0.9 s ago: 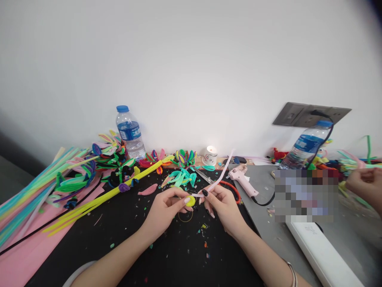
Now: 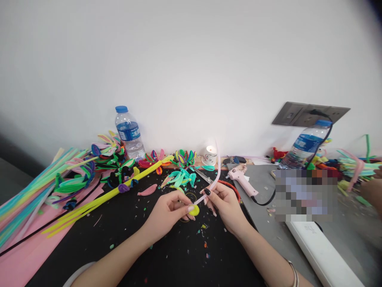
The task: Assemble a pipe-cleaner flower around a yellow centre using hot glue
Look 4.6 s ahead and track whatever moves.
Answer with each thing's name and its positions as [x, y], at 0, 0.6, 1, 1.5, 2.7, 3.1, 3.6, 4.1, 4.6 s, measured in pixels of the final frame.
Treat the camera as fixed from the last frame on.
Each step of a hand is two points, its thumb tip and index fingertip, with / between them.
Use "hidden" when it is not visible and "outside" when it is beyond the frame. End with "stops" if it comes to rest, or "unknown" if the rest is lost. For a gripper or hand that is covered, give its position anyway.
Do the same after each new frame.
yellow flower centre with pale pink pipe cleaner: [195, 208] [187, 195] [188, 197] [189, 185] [185, 183] stops
pink hot glue gun: [242, 179] [237, 174] [239, 173] [239, 164] [217, 182] stops
left hand: [195, 207]/[191, 206] [187, 194]/[183, 193] [188, 195]/[184, 192] [190, 183]/[187, 182] [185, 181]/[182, 181] stops
right hand: [206, 190]/[204, 194] [235, 178]/[238, 168] [240, 181]/[246, 174] [237, 174]/[240, 165] [211, 190]/[210, 194] [210, 190]/[212, 196] [209, 191]/[208, 195] stops

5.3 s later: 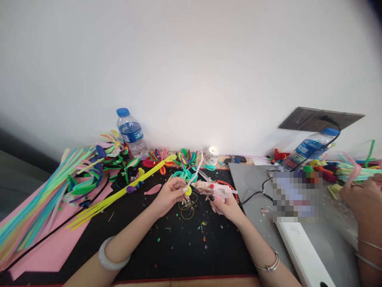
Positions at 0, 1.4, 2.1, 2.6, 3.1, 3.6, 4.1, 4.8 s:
right hand: [210, 197]/[212, 200] [210, 198]/[211, 201] [212, 195]/[210, 194] [209, 201]/[208, 199] [210, 198]/[211, 200] [211, 198]/[210, 197] [210, 197]/[211, 198] [214, 194]/[208, 192]

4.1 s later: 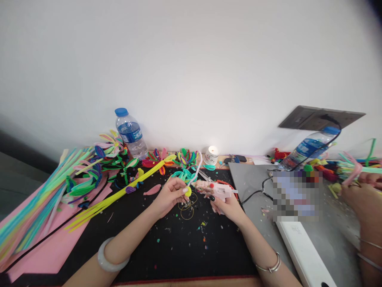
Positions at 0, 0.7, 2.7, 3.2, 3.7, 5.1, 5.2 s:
pink hot glue gun: [217, 190] [219, 188] hidden [207, 199] [208, 199] [211, 195] [211, 195]

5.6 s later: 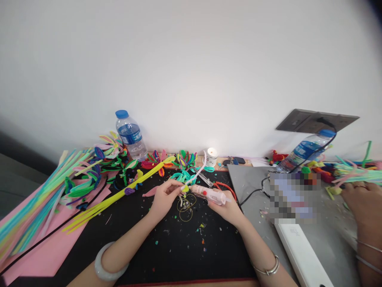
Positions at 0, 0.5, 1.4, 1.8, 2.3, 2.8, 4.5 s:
yellow flower centre with pale pink pipe cleaner: [185, 188] [184, 186] [184, 187] [185, 188] [185, 189] [186, 189] [179, 182]
pink hot glue gun: [209, 195] [209, 196] [210, 194] [211, 194] [211, 194] [212, 194] [219, 186]
left hand: [183, 187]/[183, 186] [182, 186]/[182, 185] [183, 186]/[181, 185] [184, 187]/[182, 186] [185, 187]/[183, 186] [185, 188]/[183, 188] [178, 182]/[176, 181]
right hand: [208, 202]/[213, 204] [208, 203]/[210, 204] [209, 203]/[206, 200] [210, 202]/[207, 200] [210, 202]/[207, 200] [210, 202]/[206, 198] [216, 193]/[213, 188]

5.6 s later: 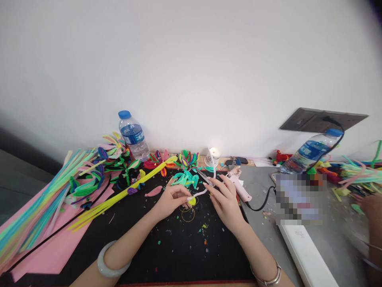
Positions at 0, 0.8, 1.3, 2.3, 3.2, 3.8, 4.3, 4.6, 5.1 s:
yellow flower centre with pale pink pipe cleaner: [192, 200] [190, 193] [189, 191] [189, 192] [191, 193] [192, 197] stops
left hand: [192, 198]/[191, 198] [189, 190]/[186, 189] [189, 189]/[187, 187] [189, 189]/[187, 187] [191, 193]/[188, 187] [192, 201]/[192, 191] [192, 202]/[194, 192] [193, 200]/[195, 194] [193, 197]/[194, 195]
right hand: [214, 194]/[205, 185] [206, 198]/[201, 199] [202, 199]/[198, 201] [196, 202]/[193, 205] [202, 197]/[198, 198] stops

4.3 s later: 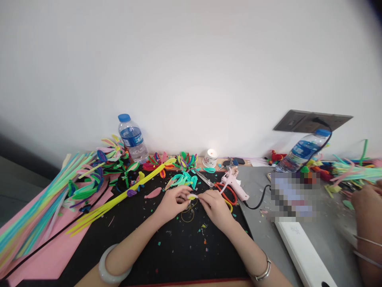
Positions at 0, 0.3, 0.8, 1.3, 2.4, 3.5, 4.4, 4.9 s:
yellow flower centre with pale pink pipe cleaner: [192, 197] [191, 198] [192, 197] [191, 198] [191, 201] [191, 199] [189, 197] [187, 206]
left hand: [191, 202]/[193, 192] [192, 200]/[194, 195] [192, 197]/[193, 195] [190, 200]/[193, 194] [192, 201]/[193, 195] [193, 198]/[191, 198] [191, 196]/[189, 195] [187, 203]/[184, 200]
right hand: [200, 198]/[197, 199] [200, 199]/[196, 199] [200, 199]/[196, 201] [199, 199]/[196, 201] [198, 201]/[194, 203] [199, 199]/[196, 199] [225, 183]/[223, 175] [233, 187]/[237, 179]

